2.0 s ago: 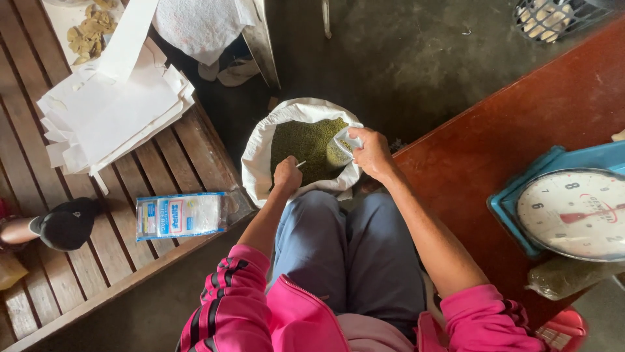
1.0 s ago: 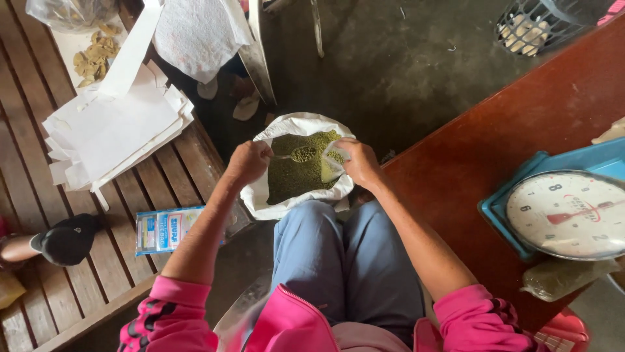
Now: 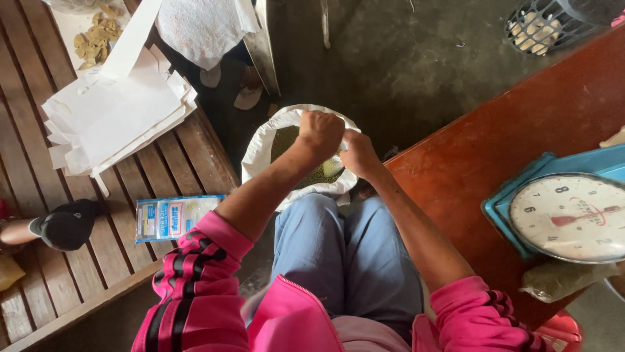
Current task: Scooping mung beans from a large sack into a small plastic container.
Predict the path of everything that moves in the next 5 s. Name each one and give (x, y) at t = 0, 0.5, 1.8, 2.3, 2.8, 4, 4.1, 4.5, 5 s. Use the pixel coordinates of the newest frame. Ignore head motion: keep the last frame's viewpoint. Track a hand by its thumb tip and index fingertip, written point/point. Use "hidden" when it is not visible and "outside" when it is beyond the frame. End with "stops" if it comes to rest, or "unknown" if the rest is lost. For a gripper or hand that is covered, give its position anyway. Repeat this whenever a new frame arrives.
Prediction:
metal spoon: (309, 134) (308, 126) (291, 155) (291, 153) (303, 171) (296, 140) (300, 141) (316, 141) (302, 148)
small clear plastic bag of mung beans: (333, 164) (336, 153) (338, 149) (337, 148) (338, 149) (334, 155) (334, 157) (332, 158) (337, 162)
left hand: (329, 133)/(331, 136) (294, 126)/(298, 121) (281, 166)/(278, 163) (281, 167)/(279, 162) (294, 177)/(291, 174) (273, 139)/(276, 142) (277, 136)/(280, 140) (306, 132)/(305, 132) (326, 123)/(329, 126)

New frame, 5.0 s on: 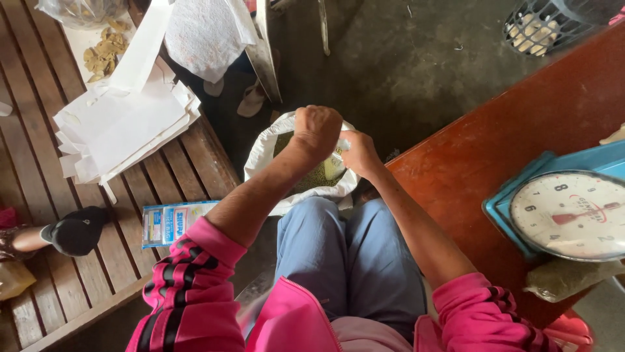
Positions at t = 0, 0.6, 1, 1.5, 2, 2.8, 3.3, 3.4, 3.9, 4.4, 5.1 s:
metal spoon: (300, 151) (286, 158) (296, 155) (290, 152) (304, 171) (294, 162) (299, 141) (304, 141) (303, 141) (303, 142) (295, 158)
small clear plastic bag of mung beans: (335, 163) (335, 153) (335, 153) (337, 150) (335, 150) (335, 156) (334, 157) (333, 159) (336, 170) (336, 154) (336, 154)
left hand: (323, 125)/(325, 128) (276, 162)/(276, 163) (286, 157)/(286, 157) (280, 165)/(277, 159) (293, 176)/(292, 176) (275, 164)/(280, 168) (275, 141)/(278, 143) (282, 138)/(283, 140) (338, 139)/(342, 139) (292, 142)/(294, 146) (286, 163)/(285, 162)

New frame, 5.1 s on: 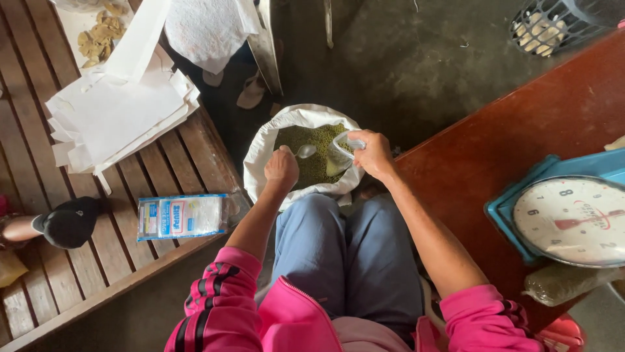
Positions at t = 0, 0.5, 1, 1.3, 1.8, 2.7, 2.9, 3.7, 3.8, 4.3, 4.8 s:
metal spoon: (298, 154) (292, 145) (307, 162) (305, 162) (303, 162) (307, 141) (315, 143) (294, 140) (296, 151) (298, 163) (306, 172)
left hand: (288, 160)/(287, 159) (285, 160)/(281, 155) (299, 170)/(297, 166) (297, 171)/(294, 165) (287, 167)/(290, 167) (281, 137)/(284, 138) (302, 131)/(302, 130) (282, 143)/(283, 142) (283, 156)/(284, 155) (287, 173)/(283, 168) (296, 178)/(294, 175)
right hand: (359, 151)/(348, 134) (361, 152)/(350, 135) (361, 153)/(348, 136) (361, 154)/(349, 136) (359, 155)/(345, 136) (349, 150)/(339, 134) (343, 150)/(332, 132) (354, 148)/(344, 129) (355, 150)/(345, 130) stops

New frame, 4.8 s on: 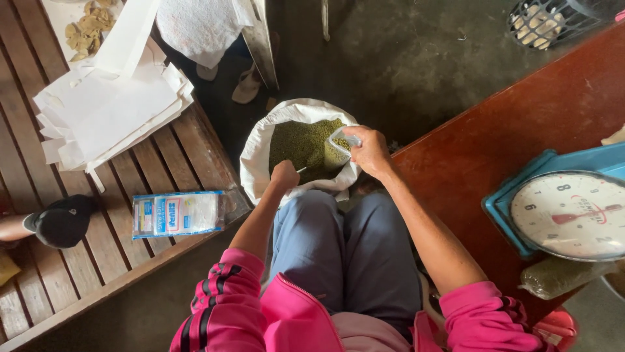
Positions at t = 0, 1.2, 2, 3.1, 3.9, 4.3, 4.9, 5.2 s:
metal spoon: (303, 169) (292, 144) (320, 129) (286, 153) (305, 171) (296, 170) (286, 151) (295, 141)
small clear plastic bag of mung beans: (339, 148) (329, 157) (332, 153) (336, 145) (338, 147) (337, 151) stops
left hand: (293, 175)/(291, 172) (266, 146)/(272, 145) (304, 119)/(307, 121) (278, 166)/(276, 162) (296, 179)/(294, 176) (283, 177)/(285, 175) (260, 155)/(266, 156) (268, 142)/(274, 144)
right hand: (355, 149)/(343, 130) (340, 149)/(329, 131) (343, 143)/(335, 124) (351, 142)/(341, 123) (355, 149)/(340, 129) (354, 154)/(334, 134) (351, 151)/(333, 133) (348, 152)/(330, 133)

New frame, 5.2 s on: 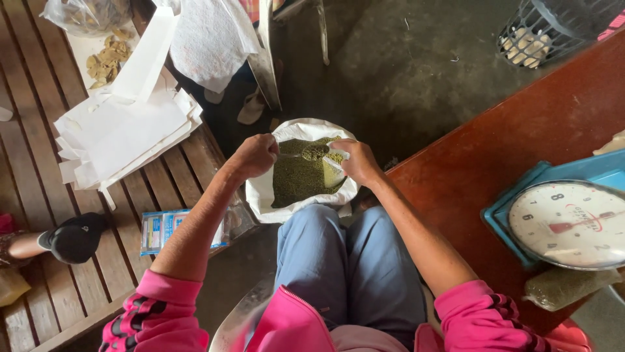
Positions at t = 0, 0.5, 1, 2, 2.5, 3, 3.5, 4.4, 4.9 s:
metal spoon: (297, 154) (319, 156) (308, 155) (290, 154) (288, 154) (287, 153) (285, 153) (291, 168) (291, 166)
small clear plastic bag of mung beans: (334, 167) (334, 168) (338, 181) (340, 161) stops
left hand: (272, 156)/(277, 157) (303, 151)/(305, 149) (328, 153)/(332, 149) (283, 169)/(281, 164) (288, 149)/(287, 140) (282, 151)/(283, 150) (278, 167)/(278, 164) (279, 178)/(281, 177) (281, 177)/(282, 175)
right hand: (347, 164)/(329, 146) (344, 162)/(325, 145) (346, 165)/(339, 155) (357, 162)/(344, 145) (362, 166)/(348, 148) (361, 166)/(347, 146) (358, 165)/(344, 147) stops

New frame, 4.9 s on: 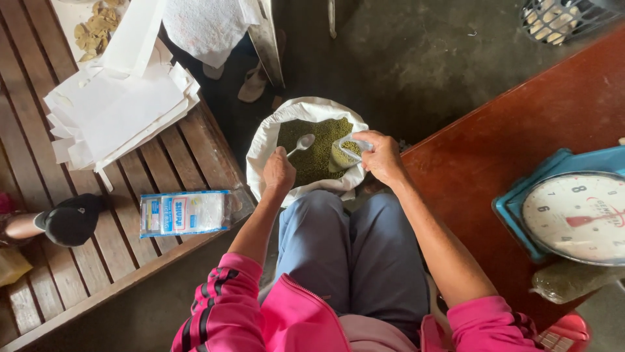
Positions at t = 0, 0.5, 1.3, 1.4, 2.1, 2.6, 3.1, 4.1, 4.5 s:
metal spoon: (295, 150) (306, 160) (308, 166) (306, 165) (290, 157) (300, 141) (322, 140) (295, 148) (301, 179)
left hand: (284, 162)/(285, 159) (297, 167)/(297, 165) (296, 174)/(298, 171) (294, 172)/(297, 171) (268, 160)/(274, 158) (277, 141)/(281, 140) (309, 130)/(309, 131) (278, 156)/(279, 154) (286, 178)/(289, 177)
right hand: (367, 155)/(351, 135) (367, 154)/(351, 134) (369, 157)/(348, 144) (368, 157)/(348, 141) (362, 157)/(345, 135) (356, 154)/(338, 133) (351, 153)/(332, 130) (362, 149)/(352, 125) (366, 152)/(355, 127)

